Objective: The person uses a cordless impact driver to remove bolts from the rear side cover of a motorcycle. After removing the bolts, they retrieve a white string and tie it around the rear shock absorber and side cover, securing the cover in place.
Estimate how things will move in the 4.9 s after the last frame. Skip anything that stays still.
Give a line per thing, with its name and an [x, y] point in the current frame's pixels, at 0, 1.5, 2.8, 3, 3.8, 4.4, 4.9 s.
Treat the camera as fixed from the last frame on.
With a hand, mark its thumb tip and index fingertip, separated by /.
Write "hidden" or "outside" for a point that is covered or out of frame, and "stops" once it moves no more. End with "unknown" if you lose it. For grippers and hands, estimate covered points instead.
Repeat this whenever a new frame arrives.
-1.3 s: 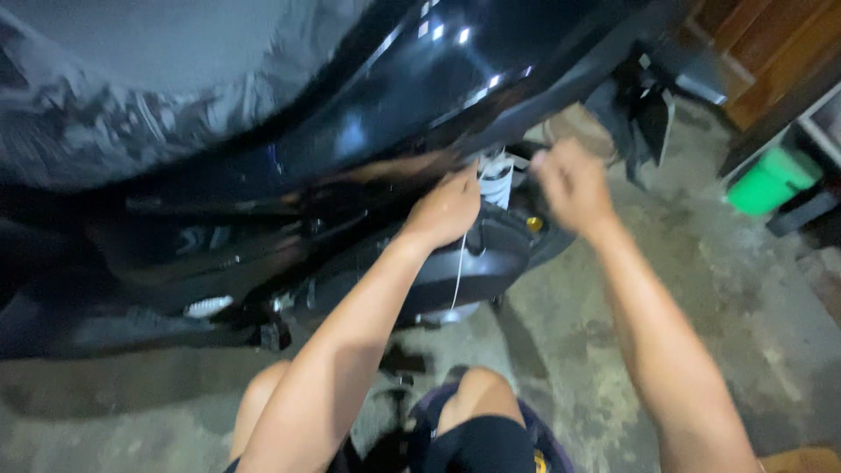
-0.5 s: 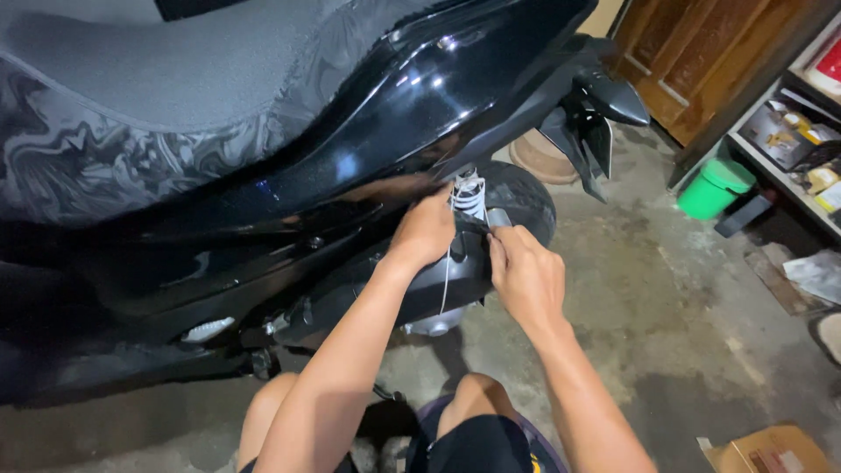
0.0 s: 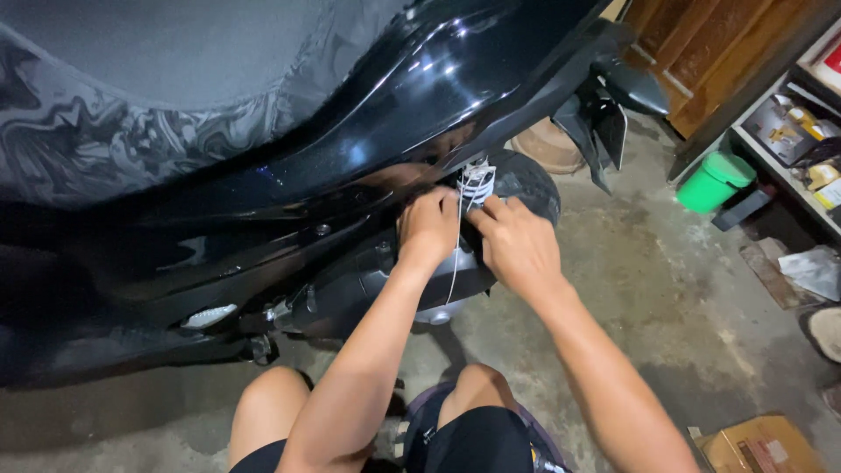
white string: [461, 204] [468, 208] [472, 192] [475, 186] [476, 177] [470, 192] [478, 189]
left hand: [450, 198]/[455, 192] [469, 198]/[464, 204] [458, 191]/[459, 194] [467, 184]/[460, 190] [460, 183]/[458, 198] [459, 181]/[446, 193] [472, 185]/[471, 191]
right hand: [490, 233]/[472, 217] [463, 246]/[465, 236] [471, 190]/[466, 196] [472, 187]/[465, 194] [466, 194]/[474, 197] [483, 186]/[484, 175] [500, 163]/[503, 165]

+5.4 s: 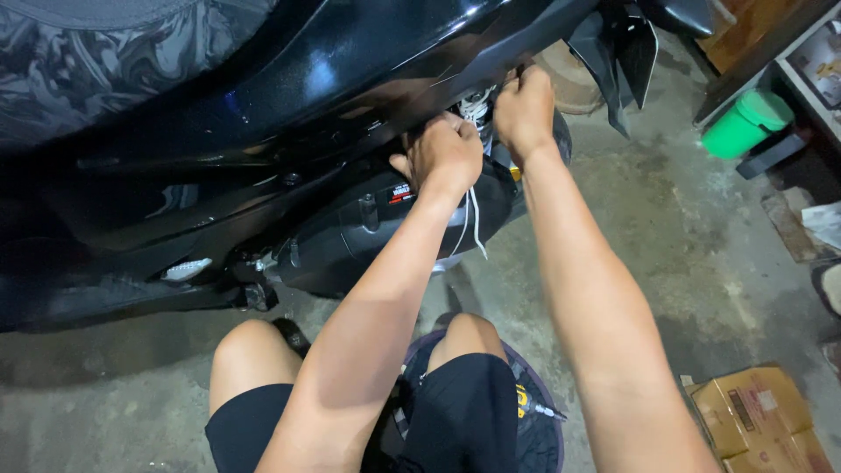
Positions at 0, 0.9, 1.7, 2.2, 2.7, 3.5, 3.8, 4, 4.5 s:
white string: [474, 118] [477, 124] [475, 141] [473, 132] [469, 132] [473, 122] stops
left hand: [467, 124]/[464, 127] [468, 121]/[465, 124] [460, 126]/[464, 129] [461, 131]/[463, 135] [461, 131]/[461, 134] [463, 130]/[471, 132] [465, 130]/[472, 132] [470, 125]/[473, 130] [476, 141]/[473, 142]
right hand: [513, 64]/[510, 66] [519, 95]/[517, 99] [493, 152]/[492, 155] [481, 137]/[481, 132] [480, 141]/[472, 134] [471, 141]/[476, 131] [480, 124]/[480, 124] [495, 97]/[495, 100] [507, 72]/[499, 51]

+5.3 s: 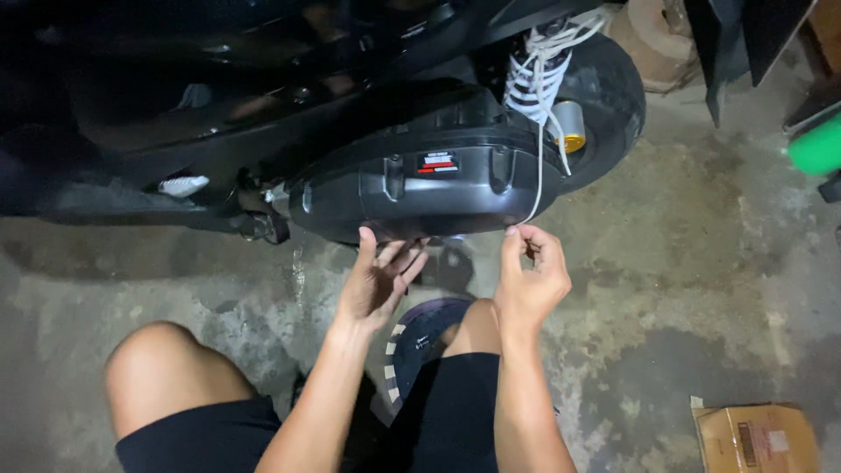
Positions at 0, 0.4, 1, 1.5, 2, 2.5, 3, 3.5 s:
white string: [543, 85] [532, 89] [525, 82] [510, 115] [466, 203] hidden hidden hidden
black plastic side cover: [420, 181] [421, 174] [409, 167] [416, 165] [367, 181] [340, 204] [342, 179] [351, 180]
left hand: [359, 232]/[402, 238] [356, 222]/[414, 232] [336, 197]/[400, 213] [335, 192]/[398, 200] [317, 204]/[397, 216] [308, 222]/[359, 218] [306, 215]/[355, 211] [330, 225]/[373, 213]
right hand: [514, 231]/[519, 230] [466, 226]/[478, 222] [431, 251]/[444, 226] [452, 232]/[447, 227] [405, 239]/[446, 217] [453, 204]/[461, 205] [438, 195]/[448, 192] [423, 214]/[454, 198]

